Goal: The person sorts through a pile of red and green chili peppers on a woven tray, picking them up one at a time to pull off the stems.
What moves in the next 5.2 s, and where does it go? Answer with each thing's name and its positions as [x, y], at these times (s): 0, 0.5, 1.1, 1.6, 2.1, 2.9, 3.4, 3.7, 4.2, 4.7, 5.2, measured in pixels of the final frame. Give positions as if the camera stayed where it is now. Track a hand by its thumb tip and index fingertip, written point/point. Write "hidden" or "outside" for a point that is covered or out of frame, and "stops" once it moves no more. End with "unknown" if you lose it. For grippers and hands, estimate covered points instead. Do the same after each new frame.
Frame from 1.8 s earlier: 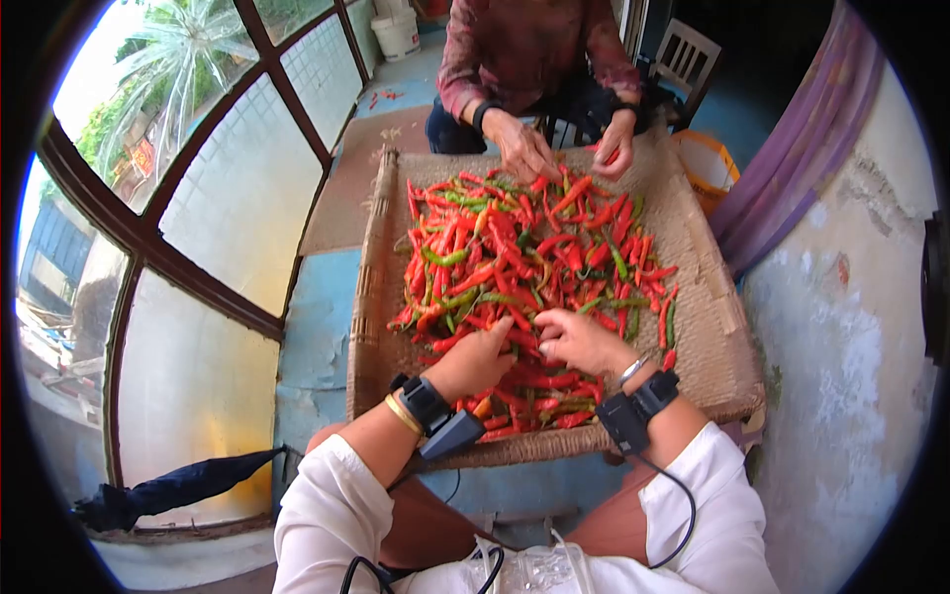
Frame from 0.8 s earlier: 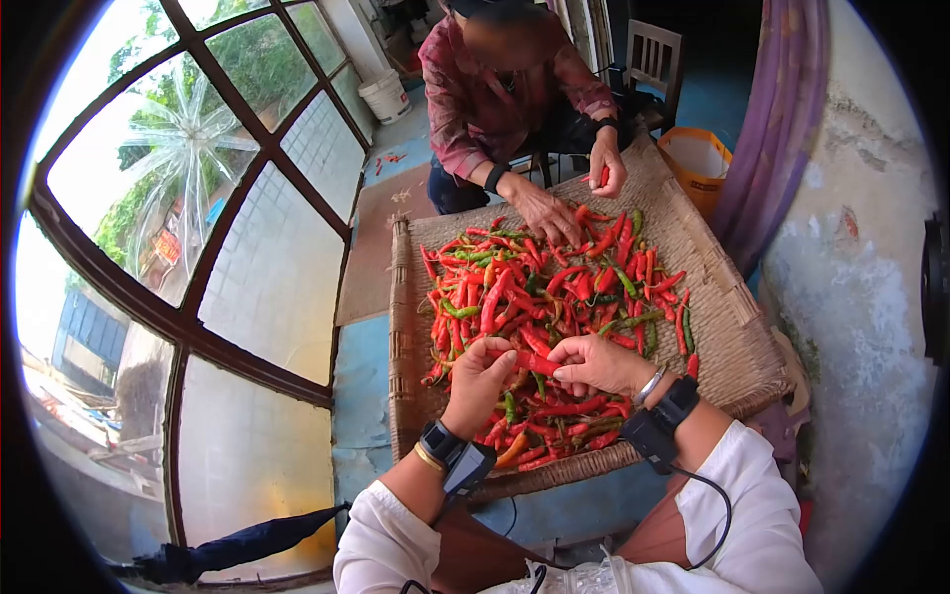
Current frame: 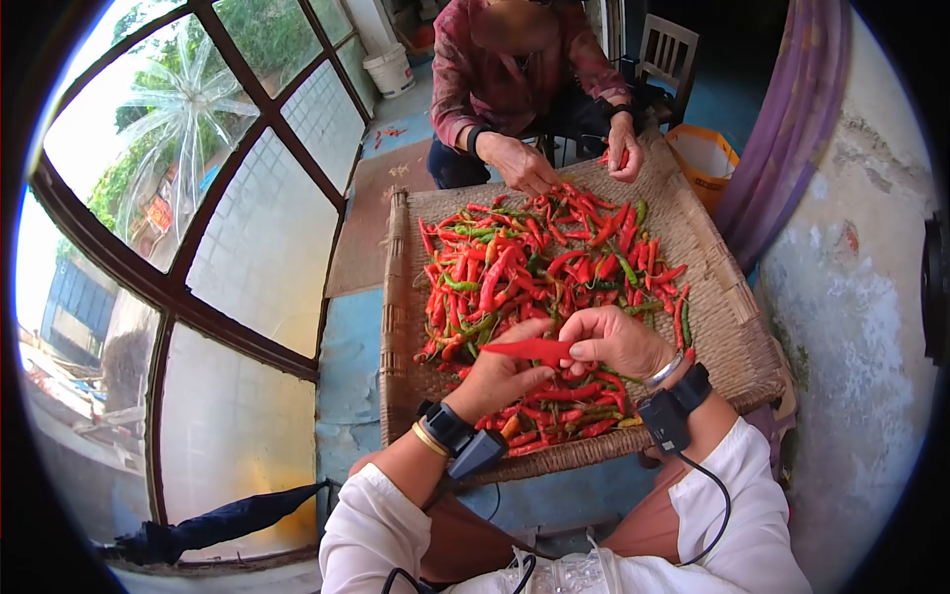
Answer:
thick red chili pepper: [530, 350] [584, 275] hidden hidden hidden hidden hidden hidden hidden hidden hidden
red chili pepper: hidden [534, 340] [580, 310] hidden hidden hidden hidden hidden hidden hidden hidden
long red chili pepper: hidden hidden hidden [503, 286] [555, 317] [573, 292] hidden hidden hidden hidden hidden
yellow-green chili pepper: hidden hidden hidden hidden hidden hidden hidden hidden [541, 353] [521, 345] [599, 255]
left hand: [550, 366]/[551, 331] [536, 351]/[540, 348] [534, 365]/[536, 361] [495, 333]/[487, 305] [529, 356]/[535, 346] [493, 328]/[491, 321] [522, 357]/[517, 340] [525, 368]/[523, 355] [534, 363]/[545, 353] [502, 326]/[505, 330] [480, 337]/[474, 323]
right hand: [574, 346]/[564, 342] [596, 301]/[600, 275] [606, 283]/[600, 287] [566, 333]/[559, 327] [555, 339]/[544, 333] [608, 287]/[596, 284] [569, 323]/[559, 320] [555, 352]/[549, 344] [554, 346]/[540, 334] [552, 360]/[550, 356] [592, 299]/[600, 273]

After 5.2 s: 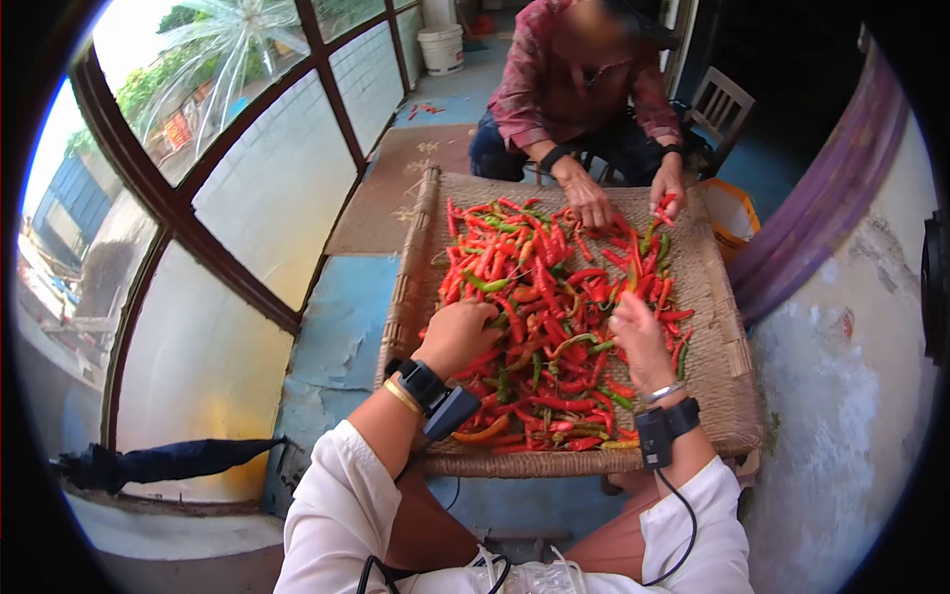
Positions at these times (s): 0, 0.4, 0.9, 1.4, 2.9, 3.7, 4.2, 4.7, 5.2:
yellow-green chili pepper: [631, 279] [625, 302] [625, 302] [625, 302] [625, 302] [625, 302] [625, 302] hidden hidden
curved green chili pepper: [497, 319] [522, 316] [558, 357] [570, 314] hidden hidden hidden hidden hidden
small orange-brown chili pepper: hidden hidden hidden hidden hidden [559, 350] [569, 351] [633, 305] hidden
left hand: [496, 330]/[493, 315] [516, 343]/[510, 329] [551, 375]/[548, 372] [525, 324]/[529, 332] [531, 360]/[540, 332] [555, 362]/[563, 333] [547, 353]/[546, 349] [542, 356]/[543, 339] [541, 382]/[552, 364]
right hand: [613, 319]/[622, 296] [581, 346]/[573, 340] [560, 373]/[556, 338] [599, 328]/[590, 322] [624, 313]/[592, 322] [572, 354]/[564, 349] [568, 365]/[557, 342] [635, 310]/[635, 289] [587, 366]/[583, 337]

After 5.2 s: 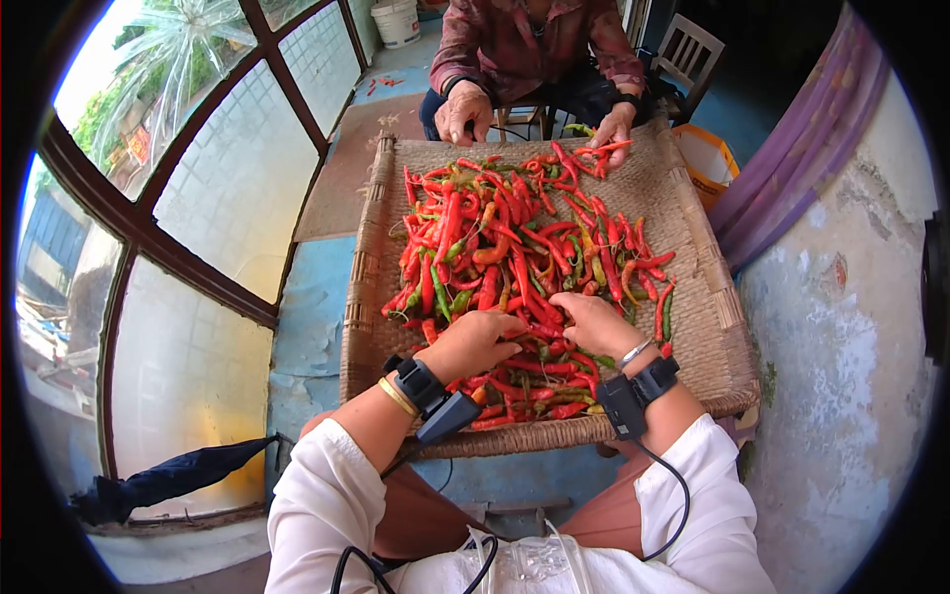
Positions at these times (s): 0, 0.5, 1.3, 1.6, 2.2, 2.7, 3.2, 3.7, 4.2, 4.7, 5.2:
long curved olive-green chili pepper: hidden hidden hidden hidden [530, 334] [550, 267] [530, 270] [569, 243] hidden hidden hidden
small olive-green chili pepper: hidden hidden hidden hidden hidden hidden hidden [530, 340] [519, 325] [537, 312] hidden
left hand: [513, 350]/[522, 329] [527, 346]/[527, 330] [510, 348]/[507, 333] [511, 358]/[510, 337] [518, 338]/[524, 319] [529, 341]/[533, 325] [551, 363]/[559, 339] [535, 349]/[541, 348] [531, 328]/[534, 297] [533, 342]/[535, 345] [514, 354]/[514, 352]
right hand: [563, 327]/[556, 297] [537, 325]/[529, 312] [559, 323]/[563, 305] [551, 360]/[554, 345] [540, 331]/[541, 327] [594, 275]/[591, 268] [574, 286]/[569, 273] [610, 259]/[607, 243] [522, 326]/[520, 316] [557, 289]/[549, 296] [551, 363]/[554, 355]

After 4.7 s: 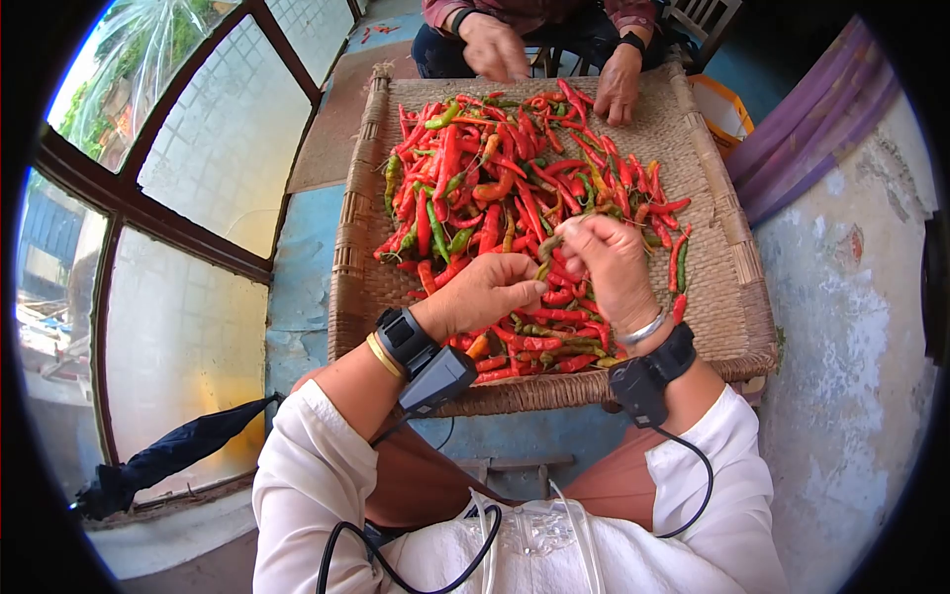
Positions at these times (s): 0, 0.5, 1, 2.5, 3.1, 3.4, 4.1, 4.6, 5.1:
curved orange-red chili pepper: hidden hidden hidden hidden [509, 254] [536, 270] [583, 212] hidden hidden
short yellow-green chili pepper: hidden hidden hidden hidden hidden hidden [522, 280] [527, 281] [542, 272]
left hand: [541, 287]/[544, 290] [520, 301]/[519, 298] [528, 318]/[533, 307] [531, 298]/[532, 276] [504, 273]/[511, 253] [523, 291]/[536, 266] [515, 268]/[511, 267] [518, 296]/[526, 278] [524, 270]/[538, 261]
right hand: [569, 227]/[560, 234] [560, 311]/[563, 303] [554, 306]/[554, 296] [533, 293]/[540, 280] [622, 199]/[608, 204] [536, 289]/[521, 258] [619, 201]/[611, 193] [540, 273]/[533, 264] [536, 287]/[527, 260]

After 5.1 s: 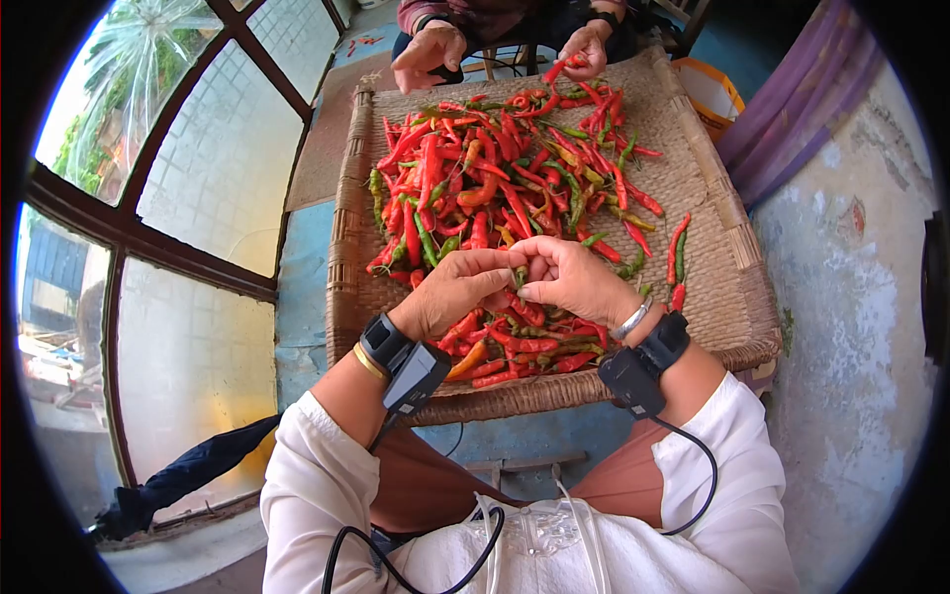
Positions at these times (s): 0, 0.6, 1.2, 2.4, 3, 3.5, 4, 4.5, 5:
short yellow-green chili pepper: [520, 276] [528, 274] [639, 164] [639, 164] hidden hidden hidden hidden hidden
bent green chili pepper: hidden [518, 307] [518, 306] [521, 278] [570, 214] hidden hidden hidden hidden
slim red chili pepper: hidden hidden hidden hidden [522, 320] [520, 322] [528, 290] [647, 164] hidden
left hand: [508, 274]/[524, 264] [522, 287]/[528, 284] [493, 329]/[494, 309] [518, 305]/[532, 248] [512, 302]/[512, 295] [491, 336]/[500, 318] [507, 306]/[504, 305] [487, 295]/[484, 285] [490, 350]/[496, 334]
right hand: [522, 290]/[512, 264] [544, 253]/[534, 259] [534, 267]/[524, 261] [526, 290]/[510, 264] [605, 193]/[600, 195] [563, 230]/[550, 228] [522, 307]/[514, 287] [628, 178]/[610, 192] [542, 312]/[536, 295]

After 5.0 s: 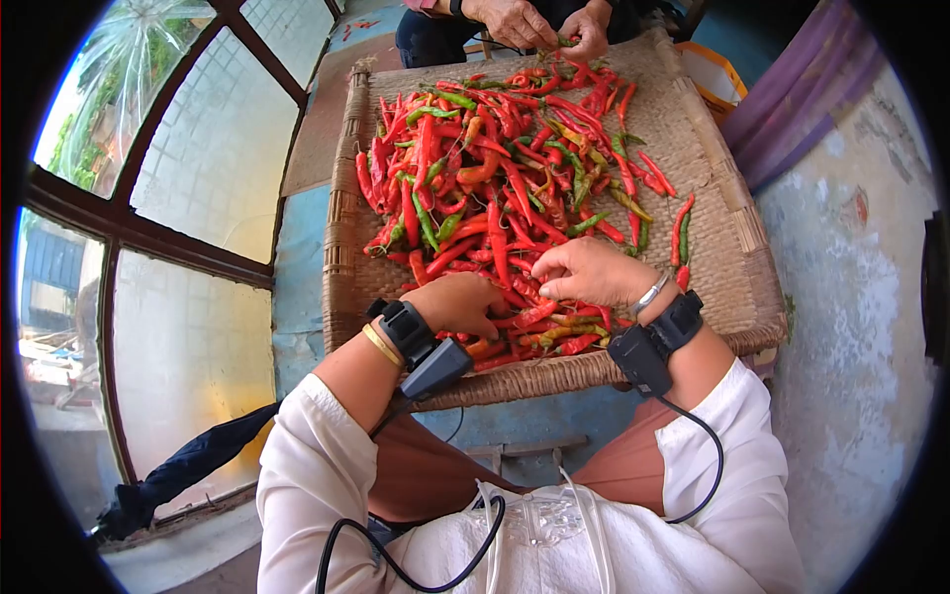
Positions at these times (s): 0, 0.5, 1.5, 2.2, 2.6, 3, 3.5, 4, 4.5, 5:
thin red chili pepper: [530, 315] [512, 250] hidden hidden hidden hidden hidden hidden hidden hidden
orange chili pepper: hidden hidden hidden [517, 221] [550, 210] [537, 217] [531, 270] [543, 239] [536, 214] [533, 238]
slender orange-red chili pepper: hidden hidden hidden hidden hidden hidden [500, 255] [526, 224] [531, 200] [566, 174]
left hand: [492, 332]/[498, 315] [473, 253]/[476, 254] [472, 289]/[462, 281] [507, 211]/[515, 218] [489, 243]/[485, 250] [476, 307]/[461, 298] [493, 240]/[483, 246] [504, 237]/[506, 238] [516, 253]/[490, 197] [506, 225]/[510, 226]
right hand: [546, 292]/[539, 275] [542, 263]/[545, 270] [597, 207]/[575, 213] [528, 215]/[515, 220] [573, 194]/[563, 204] [563, 201]/[552, 203] [525, 239]/[523, 252] [556, 200]/[551, 212] [564, 202]/[560, 193] [613, 172]/[607, 170]

